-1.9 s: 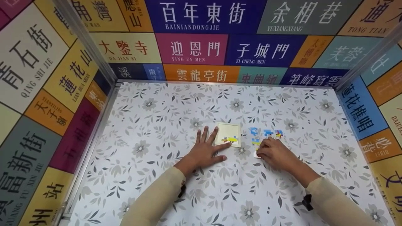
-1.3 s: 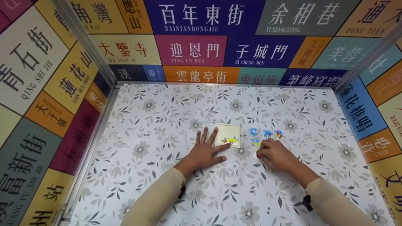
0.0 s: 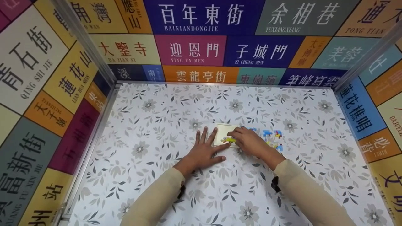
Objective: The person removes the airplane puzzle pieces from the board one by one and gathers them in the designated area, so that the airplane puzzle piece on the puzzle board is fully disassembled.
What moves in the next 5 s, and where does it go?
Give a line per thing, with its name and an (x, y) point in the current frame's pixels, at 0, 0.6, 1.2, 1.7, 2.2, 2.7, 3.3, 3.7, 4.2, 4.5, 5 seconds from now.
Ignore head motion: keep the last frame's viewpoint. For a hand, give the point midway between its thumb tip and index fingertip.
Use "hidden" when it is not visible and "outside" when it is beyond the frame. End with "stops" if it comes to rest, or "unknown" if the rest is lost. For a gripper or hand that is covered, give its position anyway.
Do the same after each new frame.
yellow and white puzzle piece with dark markings: (226, 141) (227, 141) (226, 140) (226, 140) (226, 140) (227, 138) (242, 145) (256, 148) (267, 154) (269, 157) (269, 157)
right hand: (234, 136) (232, 137) (232, 138) (232, 139) (230, 138) (230, 132) (248, 141) (260, 145) (272, 150) (274, 153) (275, 154)

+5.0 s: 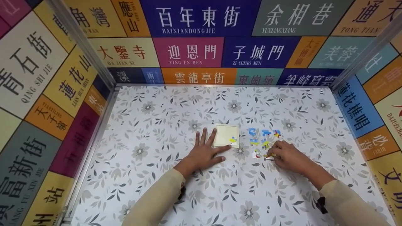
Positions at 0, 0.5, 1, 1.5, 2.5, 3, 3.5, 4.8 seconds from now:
right hand: (274, 153) (274, 154) (264, 149) (248, 143) (235, 137) (236, 137) (235, 138) (241, 139)

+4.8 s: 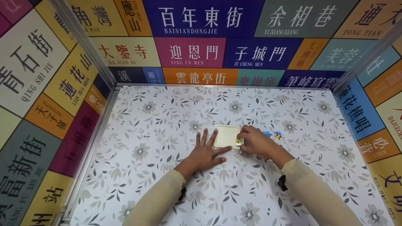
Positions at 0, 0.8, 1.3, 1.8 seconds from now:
white puzzle piece with yellow and blue patch: (239, 142) (264, 149) (278, 155) (282, 161)
right hand: (242, 140) (267, 146) (280, 152) (284, 160)

